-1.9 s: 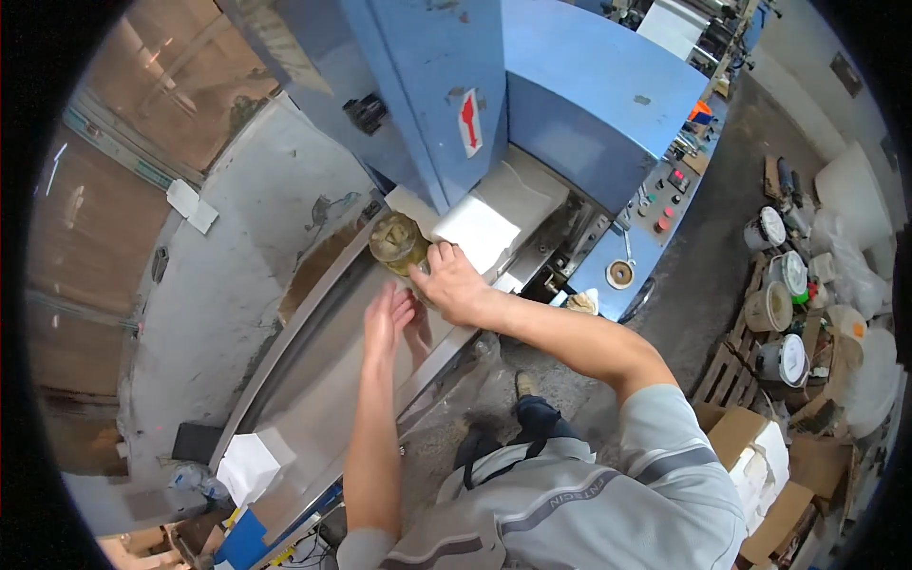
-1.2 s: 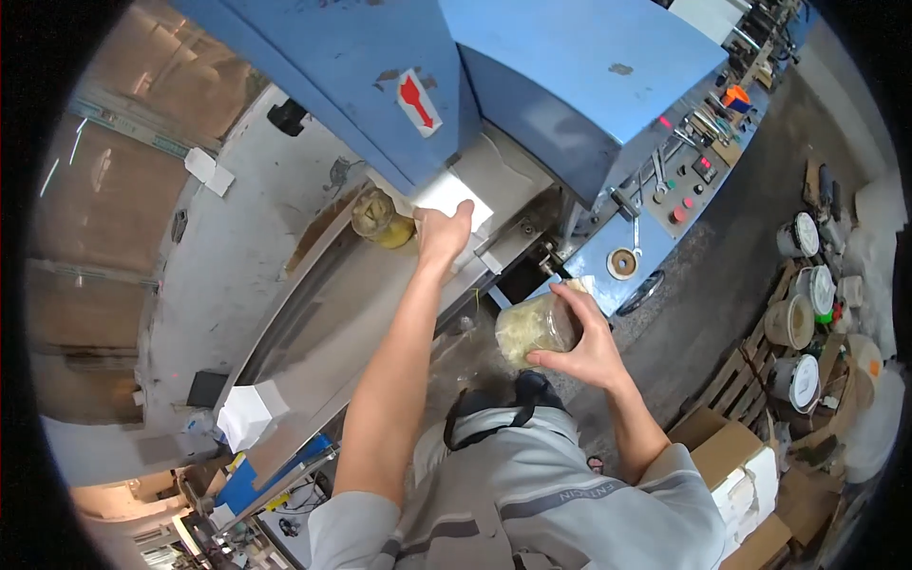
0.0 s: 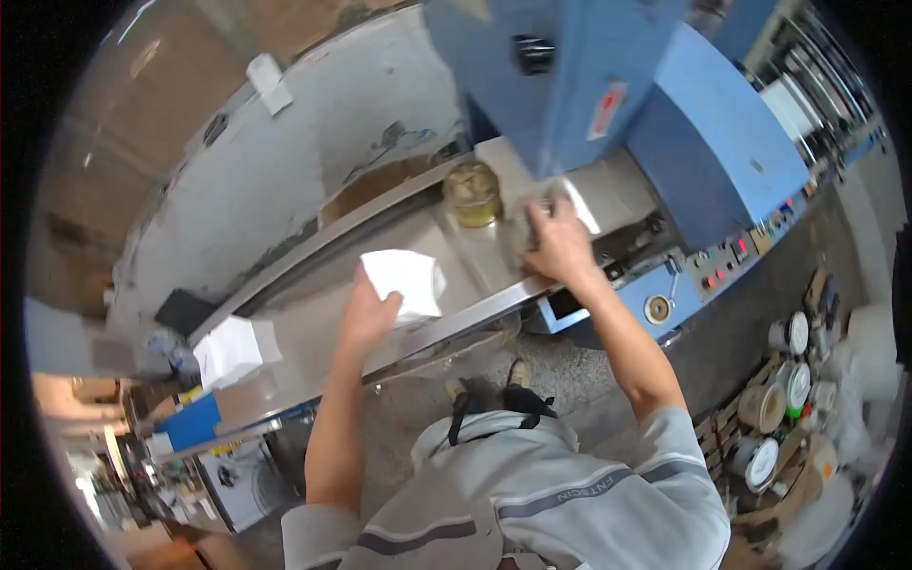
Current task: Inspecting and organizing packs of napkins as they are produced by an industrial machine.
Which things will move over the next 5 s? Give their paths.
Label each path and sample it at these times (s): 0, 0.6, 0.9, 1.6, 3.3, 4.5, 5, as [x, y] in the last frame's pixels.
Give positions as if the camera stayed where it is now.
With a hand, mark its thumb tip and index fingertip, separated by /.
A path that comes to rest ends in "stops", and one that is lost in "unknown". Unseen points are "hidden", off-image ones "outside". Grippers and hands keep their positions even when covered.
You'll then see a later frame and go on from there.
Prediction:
stack of white napkins: [403, 282] [404, 283] [404, 281] [396, 278] [338, 304] [326, 308] [326, 308]
bundle of printed white napkins: hidden hidden hidden hidden [414, 277] [427, 276] [443, 274]
few loose white napkins: hidden hidden hidden hidden hidden [400, 274] [370, 247]
left hand: [398, 293]/[372, 266] [375, 277]/[392, 281] [396, 288]/[399, 278] [388, 291]/[395, 281] [320, 320]/[315, 297] [405, 283]/[407, 278] [343, 253]/[355, 246]
right hand: [537, 252]/[537, 203] [427, 249]/[423, 268] [428, 252]/[424, 268] [391, 285]/[442, 239] [427, 293]/[446, 235] [428, 269]/[458, 243] [445, 280]/[471, 236]

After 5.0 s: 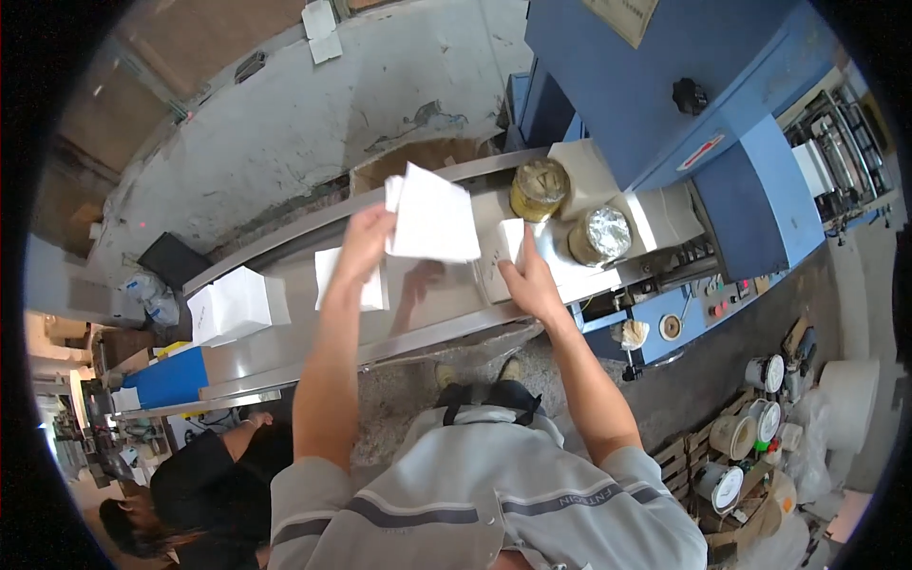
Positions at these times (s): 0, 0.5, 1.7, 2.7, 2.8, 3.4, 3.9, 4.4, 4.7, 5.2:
bundle of printed white napkins: [502, 258] [479, 254] [402, 263] [349, 271] [322, 261] [307, 285] [305, 298] [332, 289] [340, 279] [314, 258]
loose printed napkin: hidden hidden hidden hidden hidden hidden hidden [328, 276] [403, 148] [425, 111]
left hand: [401, 216]/[413, 212] [435, 233]/[451, 246] [374, 268]/[381, 256] [324, 285]/[309, 271] [330, 296]/[310, 268] [273, 288]/[292, 272] [288, 294]/[303, 281] [309, 283]/[326, 270] [315, 276]/[333, 264] [290, 255]/[307, 244]
right hand: [506, 264]/[533, 226] [495, 262]/[495, 225] [422, 247]/[430, 233] [372, 263]/[383, 262] [345, 270]/[350, 260] [335, 240]/[344, 239] [311, 275]/[314, 235] [341, 254]/[349, 244] [426, 124]/[440, 120] [439, 96]/[448, 91]

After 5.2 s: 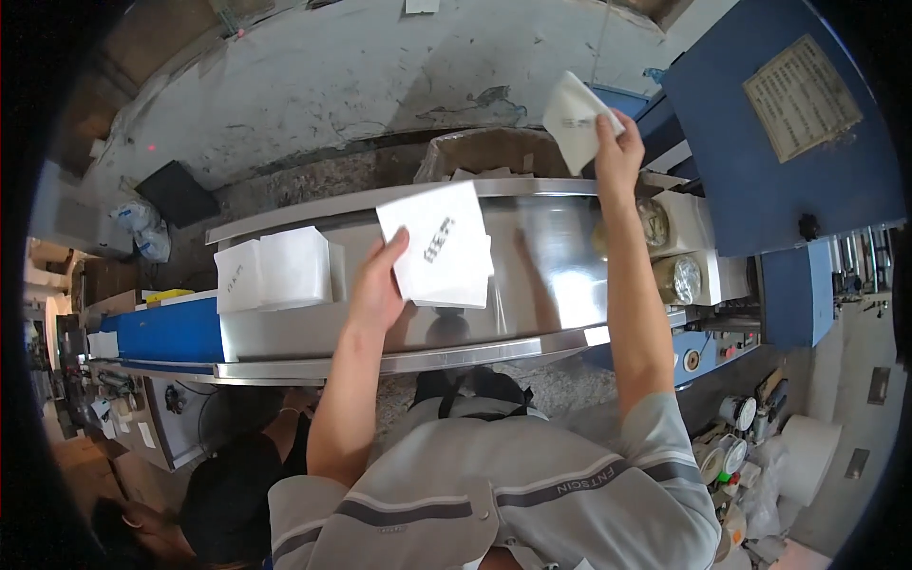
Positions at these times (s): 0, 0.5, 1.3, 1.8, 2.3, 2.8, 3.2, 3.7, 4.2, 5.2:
yellow jar: [653, 224] [653, 224] [653, 224] [653, 224] [647, 223] [622, 248] [623, 272] [615, 272] [665, 229] [665, 231]
stack of white napkins: [463, 285] [463, 285] [502, 265] [493, 254] [439, 278] stops
bundle of printed white napkins: [435, 242] [521, 139] hidden hidden hidden hidden hidden hidden hidden hidden
stack of printed white napkins: hidden [683, 219] [683, 219] [683, 219] [683, 219] [683, 219] [671, 230] [662, 228] [597, 248] [586, 268]
loose printed napkin: [580, 123] [547, 101] hidden hidden hidden hidden hidden hidden hidden hidden
left hand: [407, 232]/[422, 223] [451, 185]/[429, 169] [496, 267]/[484, 267] [512, 257]/[510, 249] [407, 267]/[377, 241] [635, 202]/[609, 186] [690, 205]/[668, 199] [660, 193]/[644, 189] [568, 211]/[555, 196] [577, 271]/[550, 245]
right hand: [604, 117]/[606, 112] [545, 132]/[562, 110] [518, 266]/[513, 251] [506, 277]/[506, 251] [632, 231]/[647, 208] [604, 269]/[632, 229] [603, 291]/[630, 252] [601, 293]/[628, 252] [661, 228]/[675, 208] [591, 283]/[597, 254]

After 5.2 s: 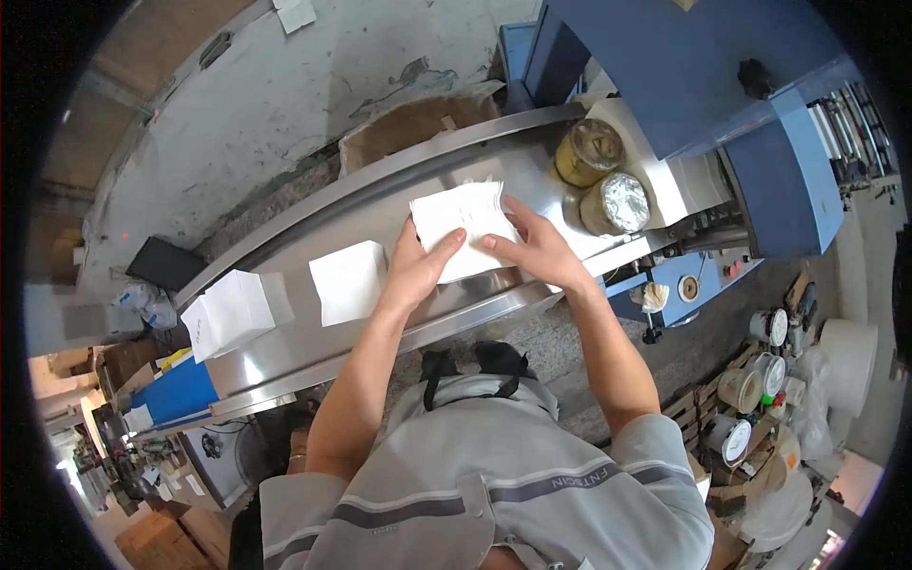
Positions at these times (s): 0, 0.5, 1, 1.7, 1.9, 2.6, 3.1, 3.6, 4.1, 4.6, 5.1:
stack of printed white napkins: [463, 229] [461, 229] [433, 249] [397, 257] [406, 257] [411, 271] [384, 265] [447, 245] [435, 261] [415, 285] [444, 284]
loose printed napkin: hidden hidden hidden hidden hidden [403, 183] [429, 91] hidden hidden hidden hidden
left hand: [468, 233]/[443, 212] [462, 235]/[447, 218] [425, 253]/[420, 230] [380, 276]/[376, 234] [389, 272]/[394, 229] [385, 266]/[395, 237] [378, 262]/[380, 239] [474, 235]/[459, 223] [424, 249]/[440, 240] [416, 274]/[419, 257] [442, 269]/[447, 250]
right hand: [491, 241]/[507, 204] [482, 250]/[507, 201] [540, 195]/[541, 157] [423, 180]/[412, 160] [424, 226]/[412, 201] [452, 155]/[457, 151] [455, 139]/[456, 124] [468, 232]/[468, 216] [462, 213]/[467, 216] [439, 252]/[442, 215] [469, 264]/[475, 239]

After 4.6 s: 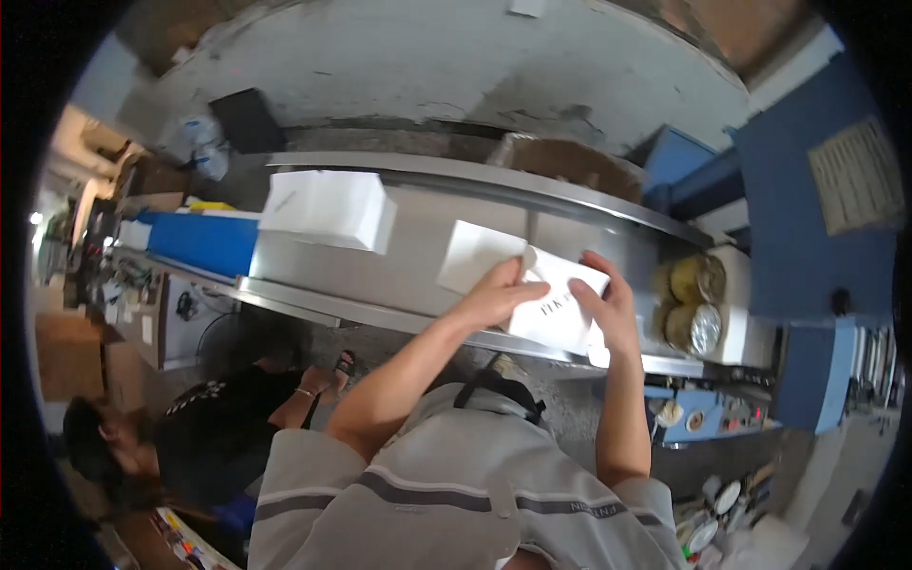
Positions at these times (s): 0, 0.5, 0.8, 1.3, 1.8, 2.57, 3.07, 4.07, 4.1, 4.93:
stack of printed white napkins: [556, 299] [575, 311] [580, 310] [580, 300] [581, 293] [602, 305] [590, 290] [568, 269] [556, 263] [472, 253]
left hand: [550, 288]/[552, 276] [567, 297]/[572, 284] [573, 293]/[573, 284] [566, 280]/[557, 253] [569, 273]/[556, 241] [599, 288]/[599, 247] [573, 270]/[571, 229] [561, 273]/[552, 238] [551, 271]/[545, 241] [322, 213]/[318, 191]
right hand: [578, 284]/[589, 255] [588, 306]/[601, 289] [592, 305]/[599, 298] [592, 296]/[597, 292] [593, 287]/[602, 280] [602, 308]/[605, 288] [594, 281]/[600, 262] [585, 267]/[595, 253] [578, 260]/[588, 245] [371, 174]/[373, 171]

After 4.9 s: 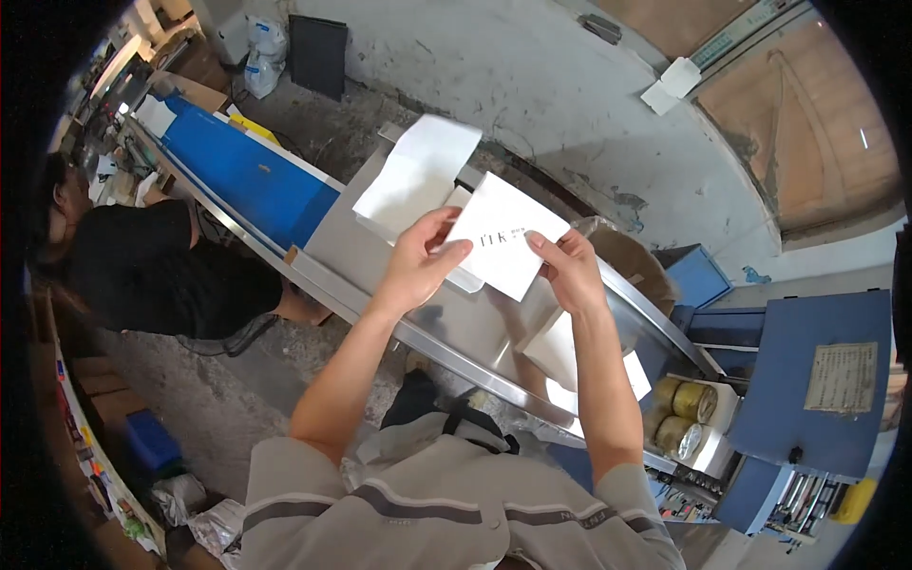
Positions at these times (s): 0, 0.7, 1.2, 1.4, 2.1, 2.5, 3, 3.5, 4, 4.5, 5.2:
small bundle of printed napkins: [504, 237] [559, 215] [532, 212] [515, 219] [531, 229] [496, 245] [431, 264] [429, 242] [439, 248] stops
printed white napkin: [428, 160] [418, 190] [415, 171] [416, 167] [409, 208] [413, 207] [415, 201] [416, 187] [410, 193] [420, 190] [410, 198]
left hand: [474, 245]/[467, 212] [416, 175]/[420, 162] [410, 173]/[419, 149] [412, 179]/[426, 151] [378, 187]/[394, 182] [399, 191]/[380, 168] [394, 178]/[399, 163] [404, 196]/[408, 166] [410, 168]/[409, 157] [418, 165]/[419, 159] [427, 175]/[429, 170]
right hand: [539, 233]/[534, 225] [594, 217]/[584, 206] [558, 216]/[556, 200] [548, 236]/[548, 207] [574, 250]/[566, 215] [530, 266]/[532, 234] [458, 262]/[449, 232] [451, 233]/[447, 216] [465, 247]/[462, 234] stops

